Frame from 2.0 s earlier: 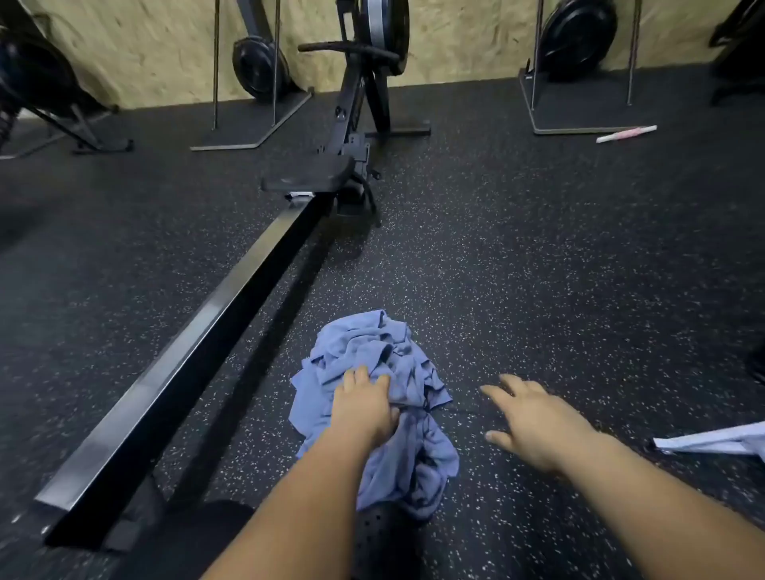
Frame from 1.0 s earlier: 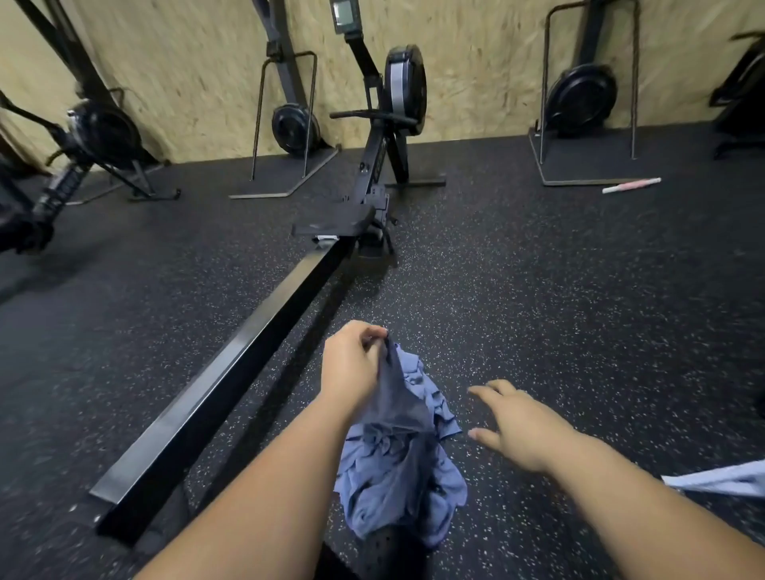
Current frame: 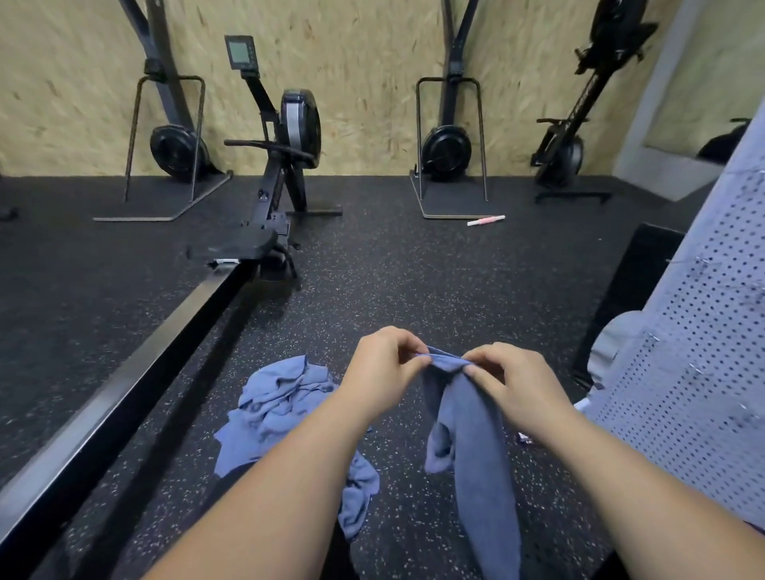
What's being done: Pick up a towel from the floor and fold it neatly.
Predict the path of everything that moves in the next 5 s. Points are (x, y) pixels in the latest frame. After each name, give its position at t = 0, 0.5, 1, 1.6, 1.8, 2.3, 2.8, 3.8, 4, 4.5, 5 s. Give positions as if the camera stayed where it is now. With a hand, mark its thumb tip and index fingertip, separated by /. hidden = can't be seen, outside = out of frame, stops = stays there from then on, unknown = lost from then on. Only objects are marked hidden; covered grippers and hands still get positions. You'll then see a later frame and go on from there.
blue towel: (472, 448) (458, 398) (454, 380) (464, 363) (454, 358) (492, 401) (482, 361) (475, 363) (474, 343) (480, 395) (471, 380)
left hand: (426, 359)/(424, 357) (441, 338)/(436, 338) (456, 333)/(442, 336) (409, 332)/(403, 336) (387, 311)/(379, 318) (476, 355)/(480, 342) (431, 306)/(432, 310) (423, 309)/(425, 313) (412, 307)/(414, 311) (459, 351)/(461, 330) (470, 336)/(469, 324)
right hand: (466, 370)/(461, 363) (479, 347)/(474, 342) (463, 333)/(469, 339) (505, 334)/(512, 338) (508, 349)/(517, 354) (482, 352)/(484, 353) (514, 345)/(518, 348) (514, 337)/(519, 339) (524, 331)/(530, 336) (490, 353)/(478, 336) (485, 342)/(486, 339)

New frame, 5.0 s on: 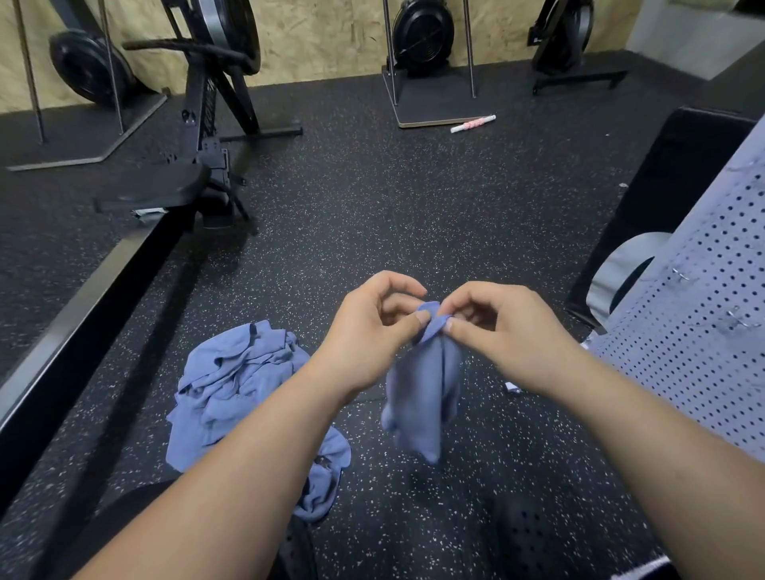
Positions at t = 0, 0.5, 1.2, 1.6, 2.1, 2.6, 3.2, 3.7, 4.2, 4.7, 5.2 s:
blue towel: (422, 385) (434, 399) (419, 355) (410, 334) (354, 326) (375, 368) (386, 322) (440, 306) (440, 333) (438, 375) (442, 382)
left hand: (422, 317)/(420, 298) (434, 323)/(432, 307) (385, 290)/(395, 275) (300, 247)/(303, 231) (292, 263)/(302, 252) (371, 291)/(387, 283) (271, 243)/(277, 228) (287, 258)/(292, 255) (337, 281)/(344, 284) (430, 306)/(431, 307) (422, 305)/(447, 312)
right hand: (443, 327)/(443, 324) (447, 332)/(446, 322) (461, 333)/(468, 326) (512, 330)/(520, 341) (538, 296)/(534, 298) (415, 374)/(416, 328) (522, 322)/(502, 323) (573, 227)/(569, 225) (534, 267)/(529, 272) (445, 308)/(441, 306) (434, 323)/(437, 304)

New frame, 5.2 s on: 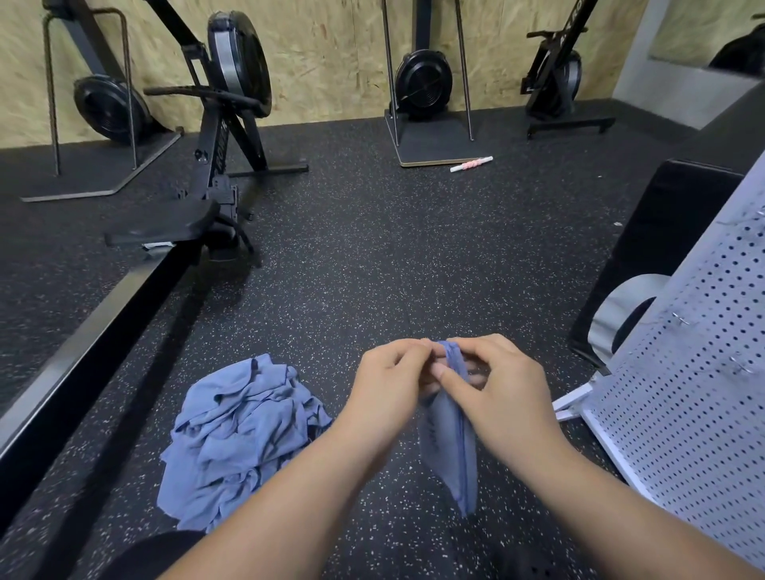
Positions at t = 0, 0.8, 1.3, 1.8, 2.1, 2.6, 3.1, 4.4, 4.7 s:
blue towel: (448, 431) (434, 376) (435, 398) (434, 411) (421, 379) (428, 342) (441, 361) (449, 361) (441, 361)
left hand: (428, 351)/(453, 358) (377, 326)/(379, 328) (387, 346)/(384, 319) (427, 342)/(425, 338) (379, 304)/(376, 300) (307, 288)/(309, 301) (333, 331)/(313, 305) (398, 338)/(392, 337) (435, 332)/(430, 347)
right hand: (440, 368)/(442, 350) (506, 335)/(497, 332) (484, 346)/(477, 343) (462, 417)/(475, 396) (491, 423)/(509, 419) (524, 309)/(527, 327) (527, 330)/(546, 285) (493, 338)/(505, 311) (466, 371)/(452, 329)

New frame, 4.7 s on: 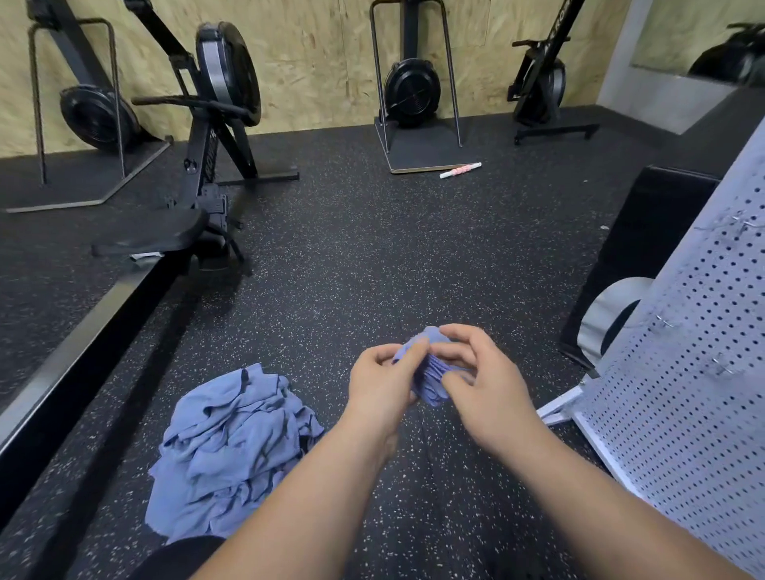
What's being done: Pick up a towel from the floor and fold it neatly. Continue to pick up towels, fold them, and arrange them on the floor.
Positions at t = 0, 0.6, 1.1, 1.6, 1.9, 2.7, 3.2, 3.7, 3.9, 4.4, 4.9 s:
blue towel: (430, 368) (473, 399) (482, 479) (483, 421) (485, 433) (489, 446) stops
blue towel: hidden hidden hidden hidden hidden hidden (242, 446) (241, 447) (233, 448) (273, 435) (385, 416)
left hand: (424, 340)/(419, 354) (454, 389)/(446, 392) (468, 483)/(467, 457) (475, 444)/(472, 417) (482, 459)/(480, 430) (333, 480)/(319, 449) (269, 482)/(259, 454) (212, 456)/(221, 449) (207, 426)/(213, 424) (256, 374)/(261, 355) (375, 365)/(373, 357)
right hand: (454, 378)/(440, 337) (491, 397)/(491, 379) (500, 482)/(489, 459) (503, 437)/(492, 418) (494, 456)/(494, 436) (401, 443)/(411, 422) (334, 472)/(340, 439) (308, 467)/(313, 439) (271, 469)/(277, 438) (293, 395)/(288, 395) (412, 378)/(403, 383)

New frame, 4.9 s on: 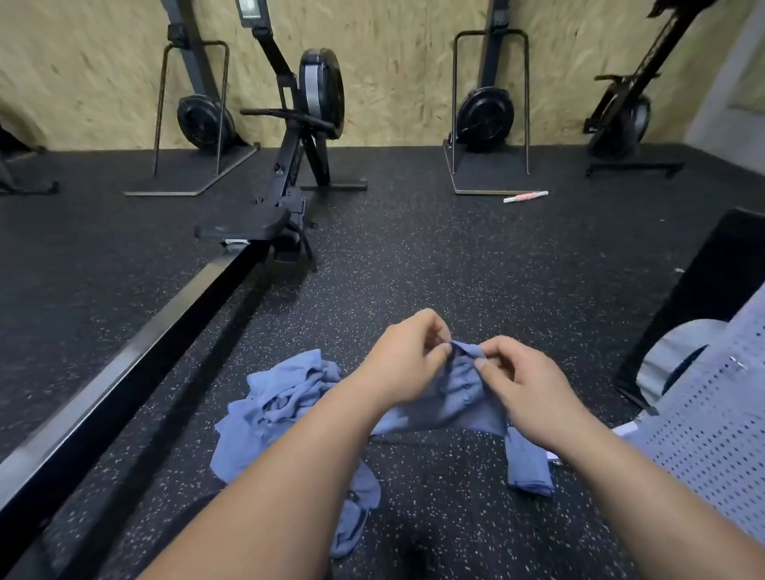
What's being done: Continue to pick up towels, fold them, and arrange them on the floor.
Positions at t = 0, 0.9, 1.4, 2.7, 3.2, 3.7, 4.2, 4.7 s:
blue towel: (448, 397) (444, 346) (500, 442) (500, 388) (495, 402) (515, 390) (484, 384) (485, 343)
left hand: (446, 350)/(446, 342) (424, 291)/(425, 282) (467, 343)/(469, 338) (476, 335)/(477, 324) (469, 321)/(471, 326) (496, 350)/(505, 333) (439, 301)/(441, 308) (396, 289)/(399, 293)
right hand: (478, 365)/(471, 367) (522, 284)/(508, 283) (477, 346)/(475, 345) (530, 350)/(534, 352) (528, 353)/(530, 357) (514, 348)/(518, 351) (545, 341)/(547, 343) (580, 328)/(591, 332)

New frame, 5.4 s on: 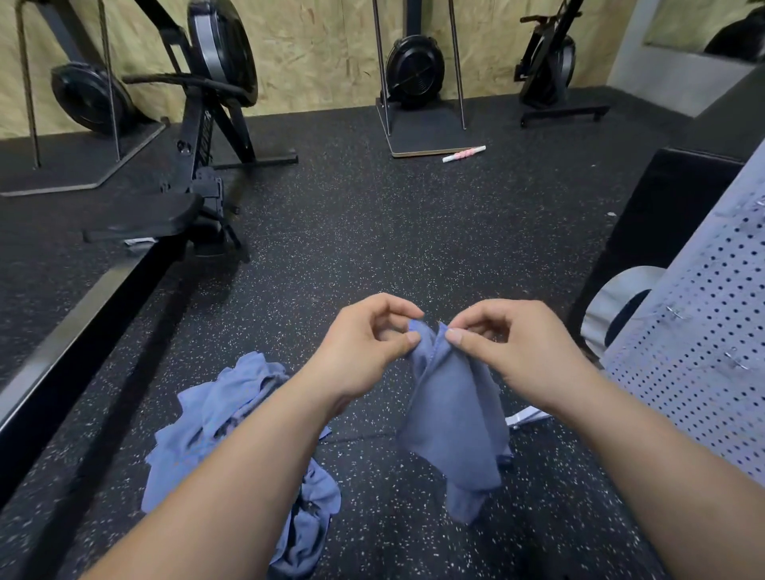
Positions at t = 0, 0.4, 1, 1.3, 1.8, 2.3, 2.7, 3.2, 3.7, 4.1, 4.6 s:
blue towel: (454, 413) (415, 392) (444, 410) (431, 388) (426, 347) (440, 350) (441, 339) (439, 337) (443, 337) (451, 341) (450, 381)
left hand: (412, 338)/(418, 319) (431, 337)/(437, 310) (437, 341)/(432, 323) (409, 316)/(407, 315) (316, 277)/(322, 272) (324, 299)/(326, 299) (313, 297)/(318, 295) (289, 287)/(294, 286) (308, 285)/(311, 291) (324, 286)/(327, 296) (422, 329)/(424, 327)
right hand: (451, 339)/(452, 337) (453, 328)/(457, 329) (447, 344)/(449, 346) (459, 359)/(461, 348) (534, 327)/(547, 335) (573, 296)/(574, 292) (572, 289)/(568, 264) (564, 278)/(563, 282) (572, 264)/(561, 269) (575, 271)/(567, 286) (470, 327)/(470, 323)

